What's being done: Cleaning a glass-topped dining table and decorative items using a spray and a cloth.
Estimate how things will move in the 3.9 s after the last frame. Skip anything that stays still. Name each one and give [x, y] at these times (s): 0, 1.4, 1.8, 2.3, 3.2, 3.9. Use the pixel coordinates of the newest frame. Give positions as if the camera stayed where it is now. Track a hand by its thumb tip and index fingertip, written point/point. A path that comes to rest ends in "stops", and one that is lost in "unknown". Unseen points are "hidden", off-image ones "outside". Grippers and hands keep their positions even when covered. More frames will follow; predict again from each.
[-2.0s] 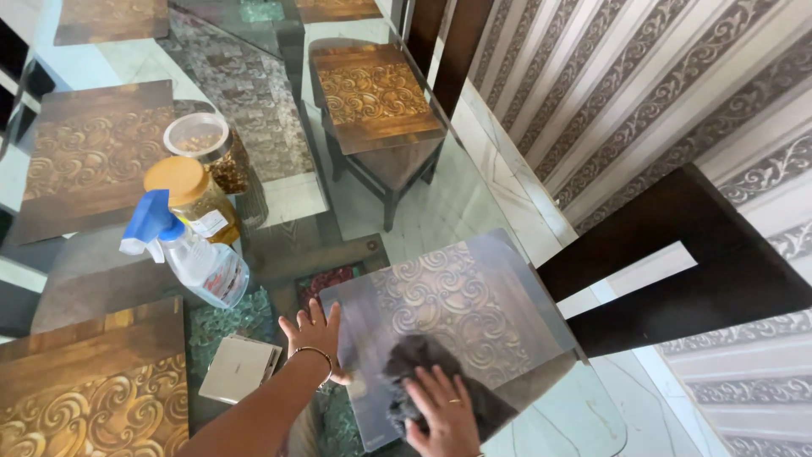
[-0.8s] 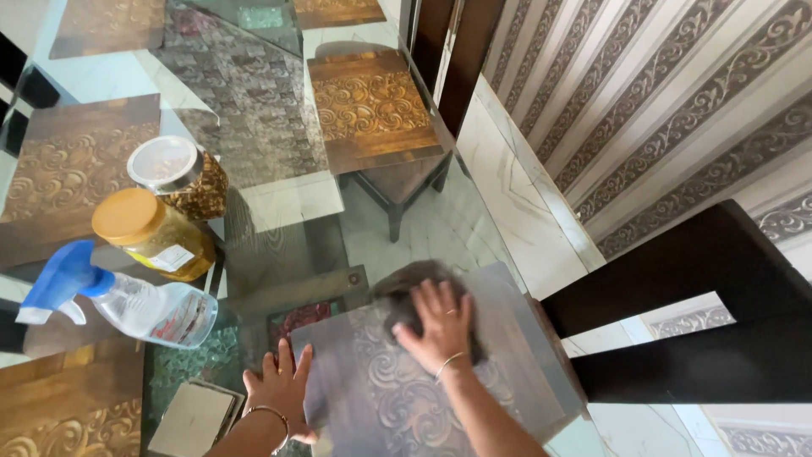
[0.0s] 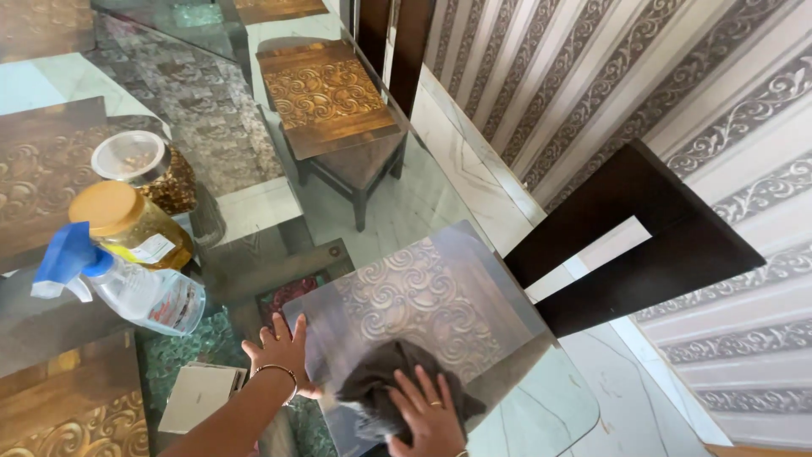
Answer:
dark grey cloth: [396, 383] [610, 362] [497, 367] [480, 377] [337, 366] [383, 171]
brown placemat with gold swirls: [419, 328] [430, 345] [419, 343] [308, 227] [157, 135] [247, 86]
left hand: [314, 397]/[299, 315] [327, 357]/[299, 314] [321, 331]/[299, 310] [227, 113]/[212, 98] outside [195, 67]/[185, 65]
right hand: [393, 433]/[397, 383] [602, 372]/[619, 361] [522, 383]/[528, 362] [511, 330]/[501, 321] [340, 423]/[312, 395] [356, 196]/[368, 165]

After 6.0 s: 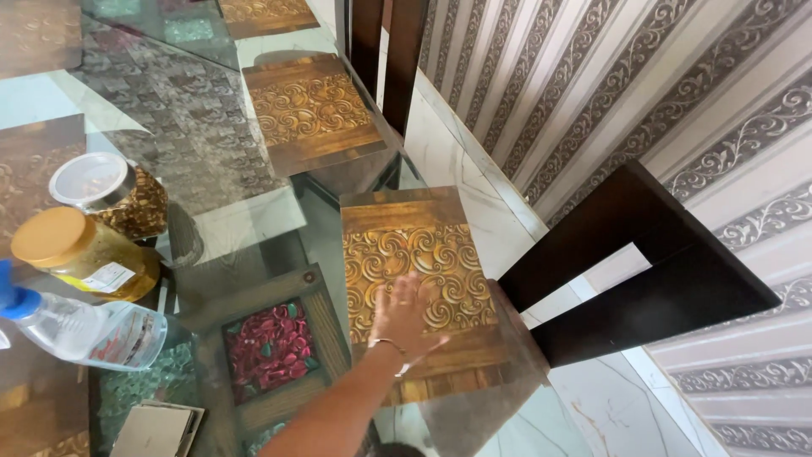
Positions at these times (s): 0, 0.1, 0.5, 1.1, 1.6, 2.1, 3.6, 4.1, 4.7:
dark grey cloth: [396, 451] [396, 451] [396, 451] [396, 451] [396, 451] [396, 451] [396, 451] [250, 350] [196, 326]
brown placemat with gold swirls: [419, 289] [415, 290] [398, 311] [386, 315] [397, 317] [399, 322] [421, 346] stops
left hand: [453, 336]/[434, 282] [426, 341]/[403, 284] [406, 374]/[367, 320] [318, 322]/[300, 319] [339, 327]/[328, 333] [330, 336]/[317, 330] [317, 369]/[311, 348] [151, 439]/[122, 415] [96, 383]/[5, 373]

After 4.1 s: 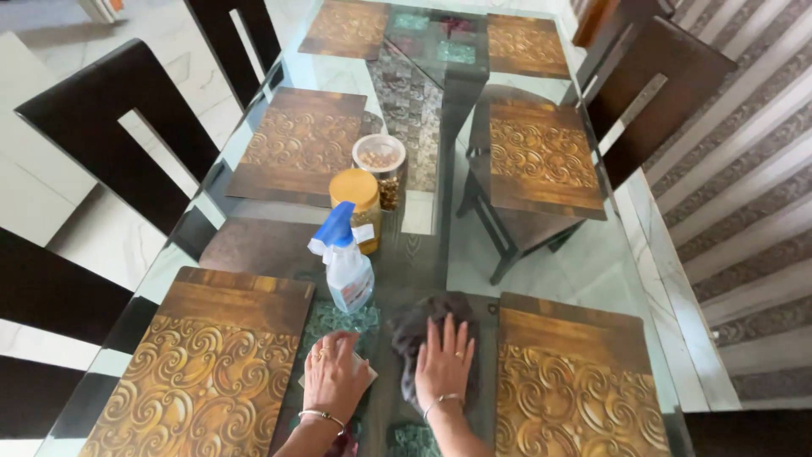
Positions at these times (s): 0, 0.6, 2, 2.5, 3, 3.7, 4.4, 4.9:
dark grey cloth: [434, 333] [400, 291] hidden outside outside outside [265, 368] [192, 450]
square beige coaster: [360, 373] [360, 373] [360, 373] [360, 373] [350, 383] [274, 367] [276, 367] [308, 334]
left hand: [362, 362]/[355, 333] [352, 301]/[310, 264] [168, 412]/[131, 411] [357, 442]/[319, 354] [349, 418]/[330, 327] [191, 320]/[301, 320] [250, 315]/[339, 300] [258, 280]/[335, 286]
right hand: [424, 345]/[433, 318] [396, 315]/[398, 286] unknown

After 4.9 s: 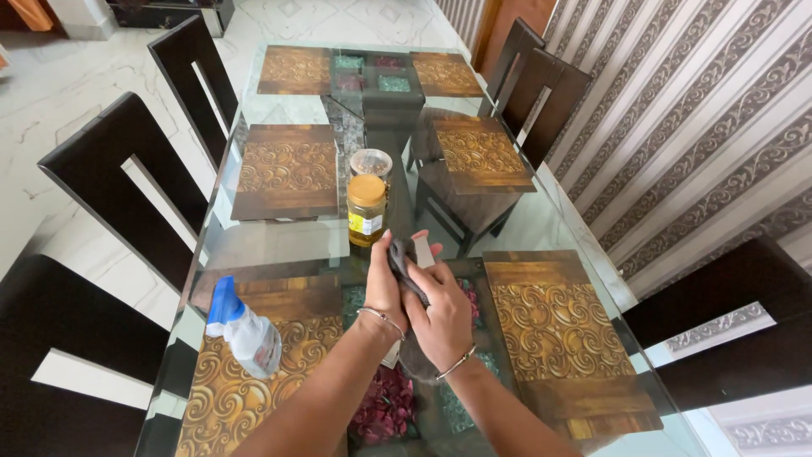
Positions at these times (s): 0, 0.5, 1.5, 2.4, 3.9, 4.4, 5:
dark grey cloth: [411, 298] [403, 228] [423, 230] [479, 299] [457, 373] [471, 395] [466, 395]
square beige coaster: [420, 258] hidden hidden [444, 283] [315, 396] stops
left hand: [381, 232]/[425, 230] [392, 215]/[440, 222] [408, 224]/[450, 237] [428, 241]/[435, 255] [393, 371]/[363, 317] [399, 367]/[376, 306] [393, 356]/[380, 302]
right hand: [408, 285]/[407, 260] [425, 248]/[432, 213] [430, 246]/[434, 220] [514, 253]/[489, 238] [454, 348]/[458, 333] [467, 366]/[469, 353] [463, 367]/[465, 355]

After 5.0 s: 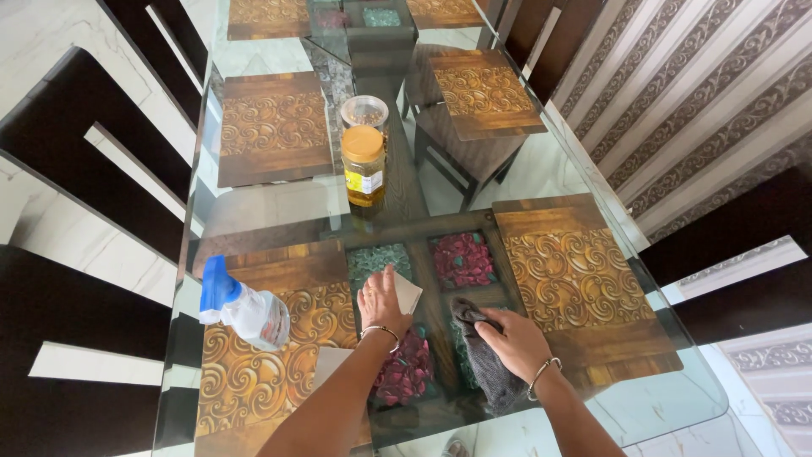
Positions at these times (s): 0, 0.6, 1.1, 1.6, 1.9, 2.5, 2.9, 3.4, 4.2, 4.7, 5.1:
dark grey cloth: [485, 353] [479, 337] [430, 297] [432, 253] [405, 239] [480, 215] [472, 290] [422, 283] [421, 320] [442, 351] [457, 350]
square beige coaster: [402, 294] [406, 285] [432, 249] [422, 273] [427, 273] [439, 273] [427, 262] [397, 272] [360, 270] [344, 301] [336, 318]
left hand: [405, 318]/[386, 265] [401, 286]/[391, 271] [376, 225]/[455, 220] [389, 223]/[464, 226] [380, 219]/[444, 221] [393, 212]/[457, 223] [367, 213]/[429, 229] [397, 213]/[445, 209] [352, 224]/[398, 219] [353, 338]/[328, 328] [352, 303]/[321, 285]
right hand: [480, 325]/[481, 313] [475, 308]/[475, 288] [416, 274]/[410, 243] [430, 239]/[423, 215] [409, 254]/[402, 227] [476, 203]/[476, 182] [490, 228]/[482, 221] [414, 248]/[408, 222] [416, 322]/[398, 311] [418, 321]/[409, 310] [433, 319]/[426, 307]

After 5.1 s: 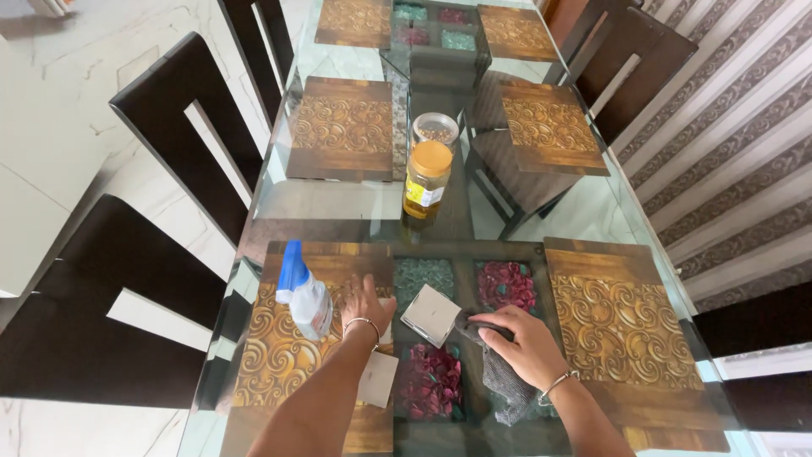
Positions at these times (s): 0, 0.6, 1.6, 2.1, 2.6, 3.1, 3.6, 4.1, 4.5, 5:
dark grey cloth: [501, 368] [530, 362] [540, 367] [518, 315] [552, 272] [515, 250] [480, 235] [551, 217] [524, 322] [495, 301]
square beige coaster: [430, 314] [430, 314] [456, 310] [493, 278] [492, 262] [506, 268] [522, 253] [514, 283] [486, 270] [473, 282]
left hand: [394, 300]/[368, 276] [459, 338]/[433, 277] [445, 330]/[453, 269] [489, 273]/[474, 272] [443, 220]/[503, 214] [455, 212]/[538, 214] [441, 212]/[522, 220] [448, 208]/[527, 232] [435, 214]/[478, 227] [441, 199]/[515, 208]
right hand: [483, 332]/[476, 319] [519, 326]/[514, 312] [528, 334]/[521, 319] [539, 277]/[537, 258] [566, 238]/[576, 214] [529, 217]/[532, 193] [475, 254]/[472, 225] [543, 219]/[542, 199] [524, 258]/[519, 237] [493, 250]/[495, 218]

